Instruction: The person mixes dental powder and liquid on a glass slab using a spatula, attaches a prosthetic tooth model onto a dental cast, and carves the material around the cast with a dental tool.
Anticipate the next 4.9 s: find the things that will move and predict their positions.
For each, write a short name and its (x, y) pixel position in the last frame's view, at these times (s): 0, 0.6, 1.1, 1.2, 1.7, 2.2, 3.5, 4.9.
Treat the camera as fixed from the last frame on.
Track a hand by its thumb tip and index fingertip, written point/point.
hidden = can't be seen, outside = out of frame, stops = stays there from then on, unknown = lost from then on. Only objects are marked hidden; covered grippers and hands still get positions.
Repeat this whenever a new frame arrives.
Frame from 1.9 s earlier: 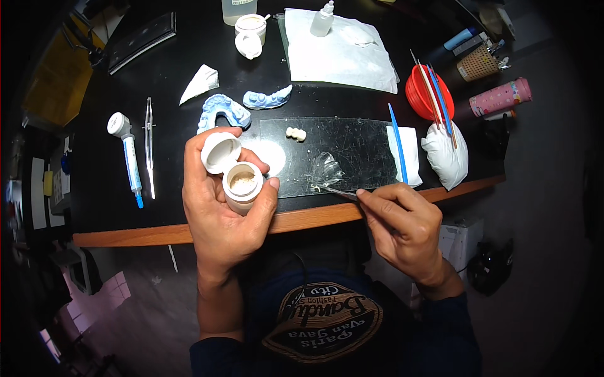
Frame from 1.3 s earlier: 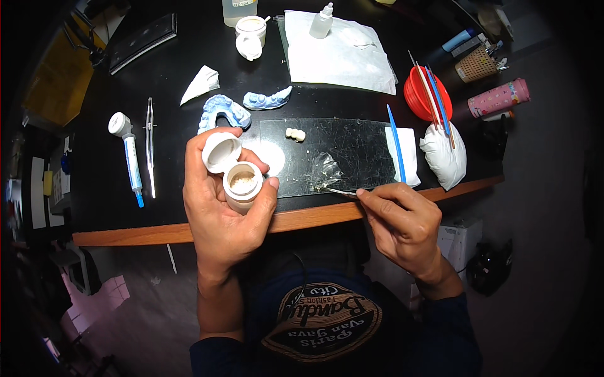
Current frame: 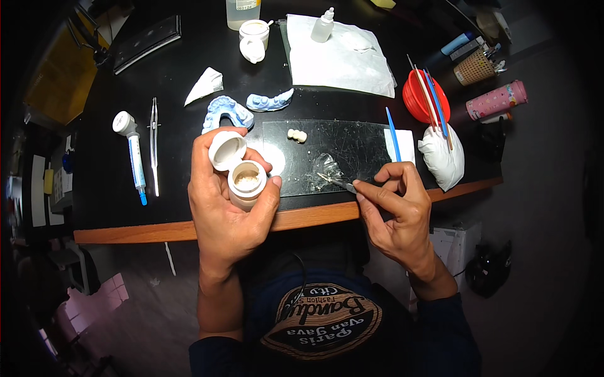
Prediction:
metal scalpel: (354, 188) (355, 189) (364, 175) (364, 176) (356, 190) (342, 196) (357, 192) (342, 192)
right hand: (360, 193)/(357, 178) (363, 191)/(356, 180) (373, 183)/(369, 165) (373, 182)/(368, 164) (362, 196)/(358, 178) (350, 204)/(342, 185) (361, 201)/(356, 180) (348, 204)/(346, 184)

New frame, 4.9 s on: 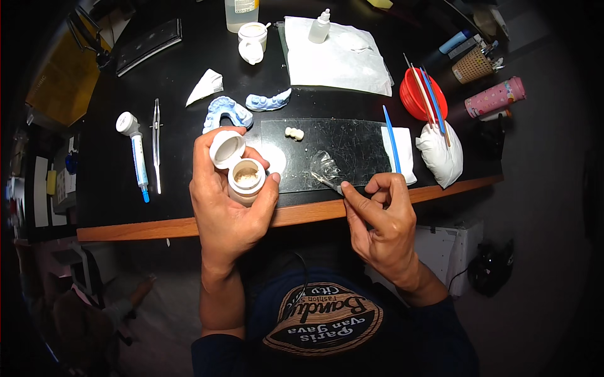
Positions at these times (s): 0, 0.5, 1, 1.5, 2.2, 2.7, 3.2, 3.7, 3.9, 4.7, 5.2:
small white flip-top powder jar: (245, 181) (246, 181) (250, 183) (252, 181) (235, 172) (140, 127) (158, 90) (152, 92) (146, 85) (154, 74) (185, 59)
metal scalpel: (341, 189) (338, 191) (320, 182) (307, 175) (364, 168) (351, 170) (350, 169) (360, 167) (405, 162) (414, 183) (414, 193)
left hand: (271, 173)/(241, 125) (273, 170)/(242, 127) (273, 175)/(245, 129) (275, 173)/(246, 130) (247, 152)/(244, 126) (138, 107)/(130, 81) (162, 80)/(157, 60) (158, 83)/(152, 62) (152, 77)/(145, 57) (160, 66)/(153, 50) (373, 157)/(386, 145)
right hand: (347, 201)/(344, 181) (347, 197)/(343, 180) (336, 191)/(323, 169) (317, 189)/(306, 166) (365, 173)/(367, 156) (354, 177)/(355, 160) (354, 175)/(357, 157) (369, 178)/(368, 161) (409, 174)/(411, 155) (417, 190)/(419, 176) (413, 192)/(414, 179)

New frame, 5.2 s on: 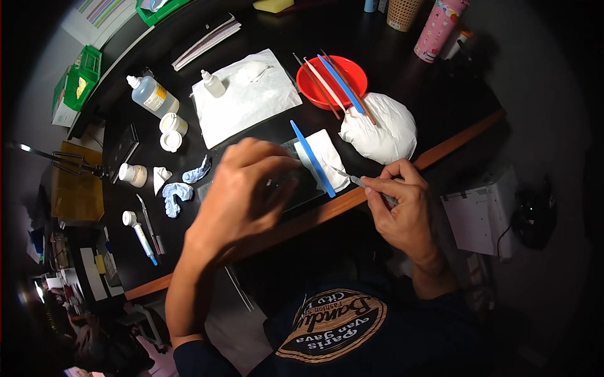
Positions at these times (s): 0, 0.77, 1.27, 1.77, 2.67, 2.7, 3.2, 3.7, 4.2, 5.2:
metal scalpel: (370, 188) (376, 188) (371, 188) (373, 190) (372, 189) (372, 189) (370, 188) (371, 189) (370, 190) (391, 186)
left hand: (286, 181)/(293, 164) (334, 185)/(323, 159) (334, 179)/(324, 160) (339, 180)/(325, 161) (338, 178)/(324, 155) stops
right hand: (370, 186)/(362, 174) (381, 188)/(375, 175) (381, 192)/(373, 181) (384, 196)/(377, 184) (381, 193)/(374, 180) (381, 192)/(374, 181) (379, 193)/(372, 182) (380, 193)/(371, 180) (381, 194)/(372, 181) (399, 191)/(391, 176)

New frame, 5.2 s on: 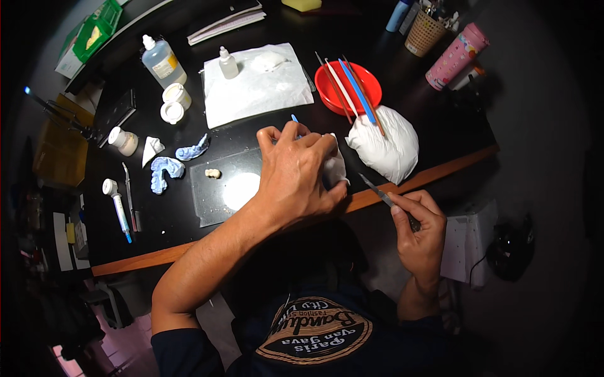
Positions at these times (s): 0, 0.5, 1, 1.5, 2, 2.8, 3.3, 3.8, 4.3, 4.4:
metal scalpel: (387, 199) (351, 168) (333, 154) (331, 167) (333, 180) hidden hidden hidden hidden hidden
ivory prosthetic tooth bridge: (212, 173) (212, 173) (212, 173) (212, 173) (212, 173) hidden hidden (219, 114) stops
small blue partial dental cast: (192, 150) (192, 150) (192, 150) (192, 150) (192, 150) (192, 150) (201, 134) (210, 117) (206, 130) (210, 129)
left hand: (337, 182)/(328, 154) (235, 169)/(230, 165) (190, 190)/(186, 188) (164, 193)/(174, 205) (165, 192)/(174, 213) (178, 190)/(178, 201) (197, 145)/(198, 139) (207, 112)/(199, 112) (200, 110)/(210, 104) (202, 109)/(212, 103)
right hand: (394, 205)/(388, 190) (356, 179)/(352, 160) (352, 161)/(345, 142) (352, 163)/(342, 144) (349, 164)/(342, 150) (225, 132)/(222, 127) (235, 99)/(230, 90) (220, 113)/(215, 107) (228, 118)/(227, 106) (228, 116)/(229, 106)

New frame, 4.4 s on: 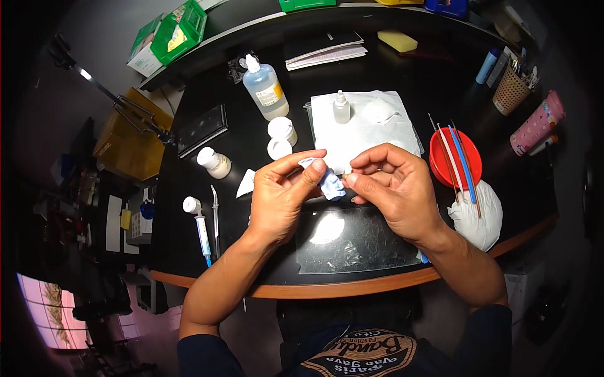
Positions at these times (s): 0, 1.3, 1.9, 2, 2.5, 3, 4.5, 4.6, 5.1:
metal scalpel: hidden hidden hidden hidden hidden (434, 229) (440, 213) (444, 210) (423, 186)
ivory prosthetic tooth bridge: (343, 170) (344, 177) (344, 169) (361, 160) (363, 188) stops
small blue partial dental cast: (326, 180) (337, 178) (338, 182) (338, 182) (334, 181) (324, 173) stops
left hand: (320, 159)/(326, 150) (336, 186)/(334, 162) (334, 183)/(338, 161) (334, 181)/(337, 159) (330, 175)/(335, 155) (319, 168)/(320, 153) (331, 170)/(326, 158) (331, 171)/(325, 158) (337, 175)/(322, 162)
right hand: (349, 174)/(349, 161) (350, 180)/(342, 170) (350, 174)/(349, 167) (367, 162)/(365, 156) (373, 190)/(370, 186) (419, 148)/(418, 149) (454, 227)/(448, 224) (458, 227)/(446, 223) (399, 207)/(415, 158)

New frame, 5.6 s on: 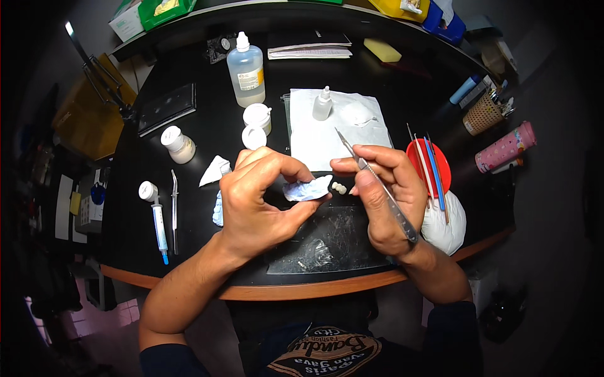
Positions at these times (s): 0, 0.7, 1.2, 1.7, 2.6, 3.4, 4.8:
metal scalpel: (379, 186) (378, 206) (375, 209) (379, 217) (379, 219) (386, 217) (386, 220)
small blue partial dental cast: (308, 188) (300, 187) (298, 189) (301, 190) (301, 190) (302, 191) (300, 199)
left hand: (317, 191)/(305, 178) (311, 189)/(302, 172) (311, 190)/(303, 172) (306, 195)/(303, 178) (311, 195)/(306, 180) (314, 198)/(307, 180) (312, 205)/(307, 187)
right hand: (358, 173)/(357, 145) (336, 194)/(344, 184) (334, 193)/(344, 184) (335, 200)/(344, 192) (336, 200)/(344, 196) (342, 200)/(351, 198) (339, 205)/(349, 199)

